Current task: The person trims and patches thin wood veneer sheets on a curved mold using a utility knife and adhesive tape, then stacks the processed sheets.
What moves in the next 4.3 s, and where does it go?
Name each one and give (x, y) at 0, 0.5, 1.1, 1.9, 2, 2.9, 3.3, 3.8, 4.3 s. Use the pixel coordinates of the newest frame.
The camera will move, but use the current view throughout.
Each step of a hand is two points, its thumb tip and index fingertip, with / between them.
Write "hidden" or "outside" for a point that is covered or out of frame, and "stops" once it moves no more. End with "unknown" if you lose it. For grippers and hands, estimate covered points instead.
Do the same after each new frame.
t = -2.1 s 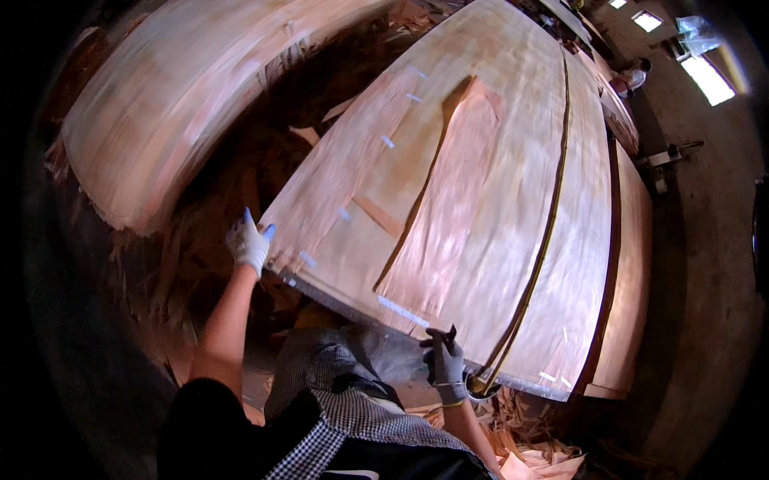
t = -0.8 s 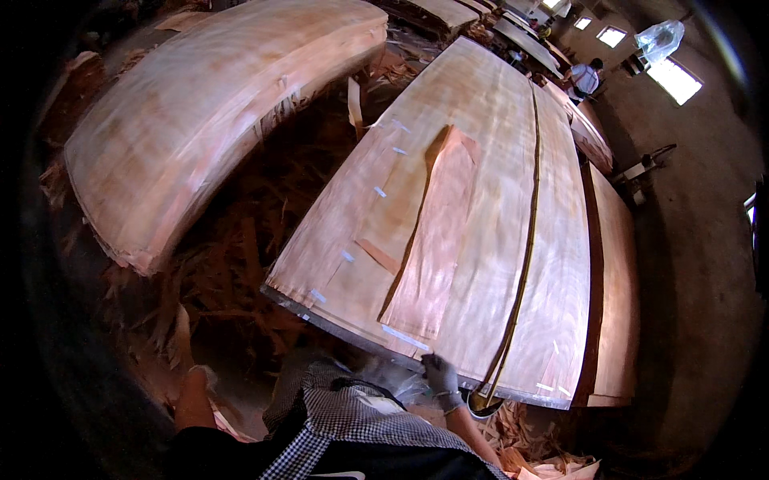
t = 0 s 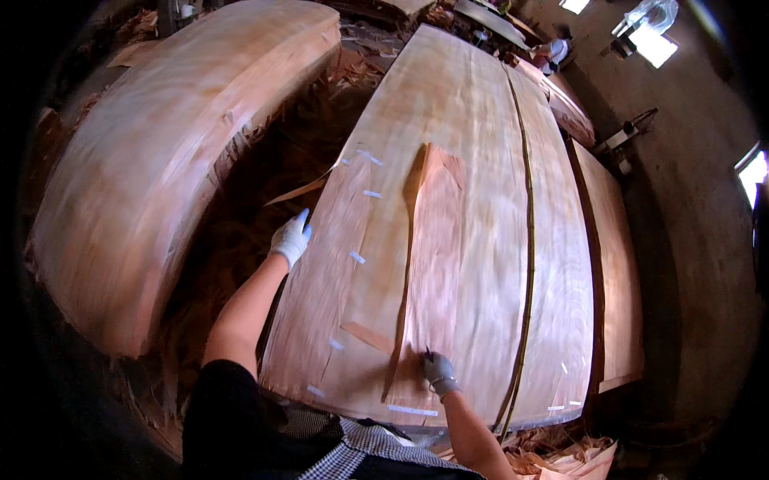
long bamboo stick: (530, 240) (530, 240) (530, 240) (530, 240) (530, 240) (530, 240) (530, 240) (530, 240) (496, 274)
wide pink veneer strip: (433, 264) (433, 264) (433, 264) (428, 274) (428, 274) (515, 378) (560, 439) outside outside
dark utility knife: (429, 354) (424, 369) (424, 371) (429, 354) (435, 354) outside outside outside outside
thin pointed veneer sliver: (300, 191) (301, 179) (318, 126) (242, 218) (242, 218) hidden hidden hidden hidden
left hand: (308, 227)/(304, 211) (331, 175)/(324, 170) (341, 160)/(336, 160) (273, 301)/(270, 281) (277, 304)/(276, 284) (510, 413)/(509, 400) outside/(518, 476) (499, 425)/(503, 417) (484, 418)/(494, 400)
right hand: (421, 356)/(425, 358) (421, 368)/(420, 371) (419, 368)/(422, 373) (429, 358)/(431, 360) (435, 360)/(437, 362) outside/(479, 475) outside/(537, 478) outside outside

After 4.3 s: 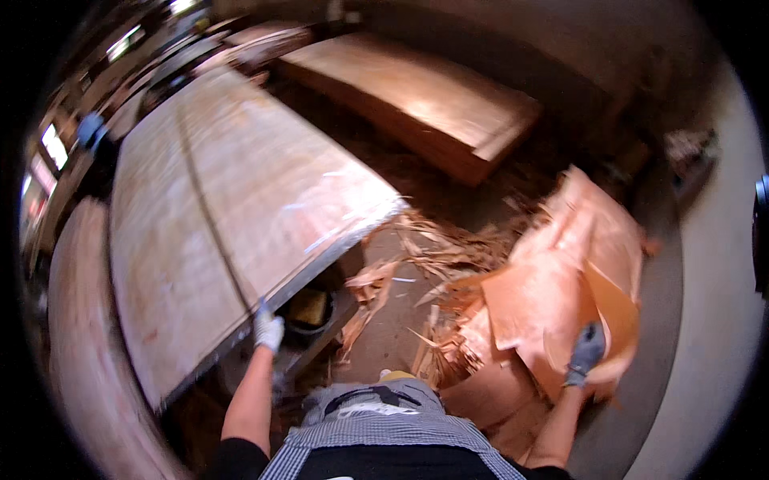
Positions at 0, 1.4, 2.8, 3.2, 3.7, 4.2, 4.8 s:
long bamboo stick: (211, 222) (145, 426) (232, 313) (349, 223) (474, 165) (532, 125) (552, 87)
wide pink veneer strip: (610, 314) hidden (455, 398) (455, 398) hidden hidden hidden
large veneer sheet with taped patches: (228, 210) (153, 279) (157, 231) (242, 152) (347, 92) (423, 74) (468, 68)
dark utility knife: (590, 332) hidden (273, 374) (387, 278) (489, 191) (542, 149) hidden
left hand: (277, 318)/(264, 297) (162, 391)/(159, 388) (181, 362)/(187, 365) (229, 292)/(234, 295) (355, 208)/(355, 216) (448, 170)/(445, 177) (467, 176)/(469, 183)
right hand: (583, 330)/(586, 326) (324, 431)/(323, 425) (253, 338)/(256, 345) (363, 242)/(363, 251) (475, 158)/(475, 163) (530, 128)/(530, 129) (547, 85)/(548, 86)

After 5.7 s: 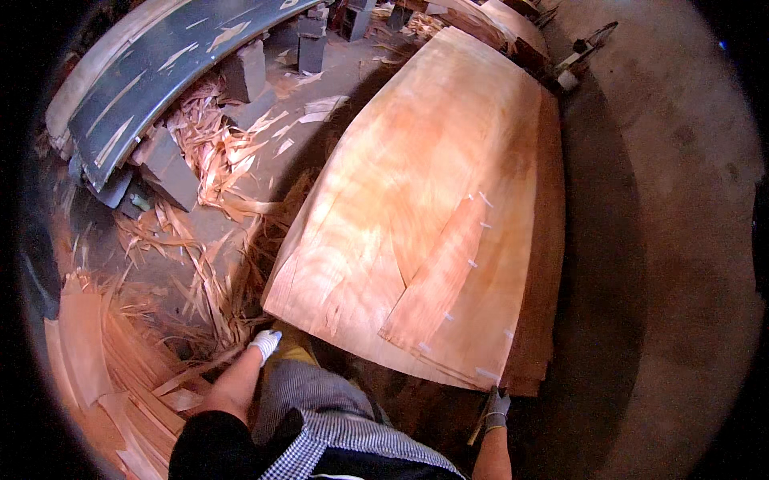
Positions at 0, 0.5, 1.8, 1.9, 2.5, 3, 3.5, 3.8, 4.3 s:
long bamboo stick: (490, 398) (486, 389) hidden hidden hidden hidden (453, 412) (417, 407) (474, 383)
large veneer sheet with taped patches: (421, 210) (405, 210) (403, 228) (392, 233) (377, 254) (378, 267) (393, 265) (386, 253) (390, 254)
left hand: (279, 331)/(275, 333) (256, 312)/(268, 309) (274, 279)/(274, 279) (270, 285)/(271, 288) (270, 286)/(265, 287) (261, 284)/(259, 288) (347, 329)/(347, 314) (343, 320)/(342, 304) (336, 316)/(341, 303)
right hand: (493, 387)/(501, 388) (481, 390)/(493, 391) (490, 361)/(503, 363) (489, 361)/(496, 361) (491, 380)/(492, 379) (484, 380)/(484, 377) (434, 440)/(438, 433) (402, 433)/(405, 430) (472, 379)/(474, 380)

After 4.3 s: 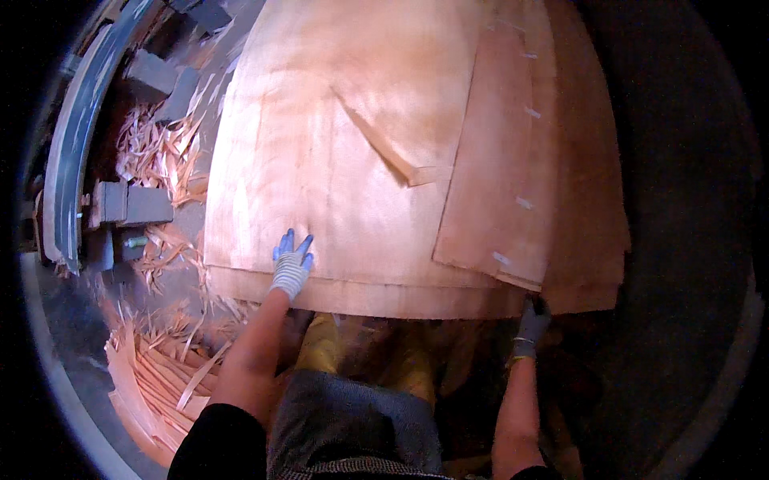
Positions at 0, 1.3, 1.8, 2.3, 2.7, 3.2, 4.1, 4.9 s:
long bamboo stick: (535, 300) (646, 168) (573, 112) (502, 87) (358, 95) (234, 47) (57, 200) (35, 230)
large veneer sheet with taped patches: (384, 144) (160, 9) stops
bent veneer sliver: (384, 146) (402, 367) hidden hidden hidden hidden hidden hidden
pale veneer scrap: (67, 239) (67, 239) (67, 239) (67, 239) (67, 239) (67, 239) (67, 239) (62, 217)
left hand: (308, 257)/(309, 237) (338, 304)/(333, 298) (296, 275)/(292, 274) (276, 376)/(267, 365) (261, 341)/(259, 335) (258, 374)/(258, 372) (100, 308)/(104, 301) (72, 308)/(76, 306)
right hand: (529, 296)/(535, 295) (602, 366)/(613, 366) (543, 343)/(552, 341) (503, 331)/(504, 338) (427, 340)/(440, 342) (361, 266)/(371, 284) (102, 277)/(106, 273) (90, 212)/(88, 199)

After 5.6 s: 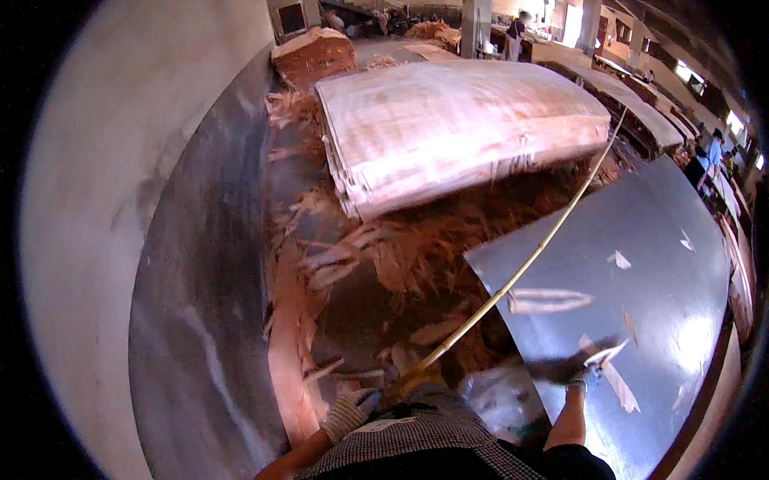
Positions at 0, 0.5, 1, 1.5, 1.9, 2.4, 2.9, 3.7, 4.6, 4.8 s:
long bamboo stick: (535, 256) (392, 133) (372, 110) (375, 89) (381, 92) (381, 93) (393, 76) (323, 118) (321, 131) (324, 124)
large veneer sheet with splits: (457, 110) (457, 110) (457, 110) (457, 110) (408, 118) (395, 111) (386, 90) (368, 93) stops
dark utility knife: hidden hidden hidden hidden hidden hidden (335, 149) hidden (308, 163) (310, 155)
pale veneer scrap: (604, 354) (382, 231) hidden hidden hidden hidden hidden hidden hidden hidden
left hand: (372, 401)/(373, 394) (291, 275)/(293, 269) (275, 205)/(275, 200) (294, 157)/(298, 151) (319, 132)/(321, 137) (332, 133)/(342, 124) (344, 108)/(341, 115) (334, 110)/(333, 116) (308, 107)/(318, 113) (311, 102)/(321, 107)
right hand: (581, 363)/(590, 365) (410, 240)/(416, 228) (384, 231)/(385, 233) (368, 202)/(366, 204) (366, 204)/(367, 208) (358, 175)/(360, 181) (335, 146)/(334, 149) (323, 143)/(324, 143) (332, 154)/(328, 157) (333, 147)/(328, 150)

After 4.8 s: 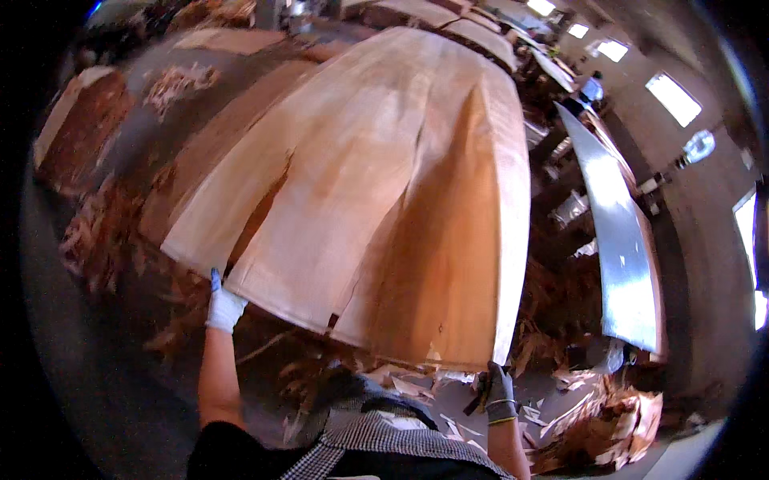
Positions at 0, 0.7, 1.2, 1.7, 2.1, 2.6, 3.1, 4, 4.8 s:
long bamboo stick: (494, 364) (553, 401) (580, 400) (626, 376) (647, 368) (654, 353) (656, 340) (649, 337) (644, 349)
large veneer sheet with splits: (379, 198) (486, 232) (573, 265) (621, 257) (645, 270) (652, 271) (654, 276) (639, 272) (612, 266)
dark utility knife: (476, 400) (523, 427) (542, 432) (583, 412) (617, 394) (633, 375) (640, 364) hidden hidden
left hand: (213, 271)/(239, 264) (287, 303)/(288, 283) (609, 332)/(607, 313) (632, 278)/(627, 267) (638, 276)/(637, 270) (642, 288)/(640, 284) (637, 304)/(635, 301) (586, 330)/(581, 329) (589, 337)/(582, 339)
right hand: (491, 364)/(488, 372) (541, 397)/(537, 399) (555, 408)/(554, 410) (598, 390)/(596, 393) (629, 377)/(626, 381) (643, 357)/(642, 361) (645, 347)/(645, 350) (640, 341)/(640, 344) (627, 366)/(626, 367)

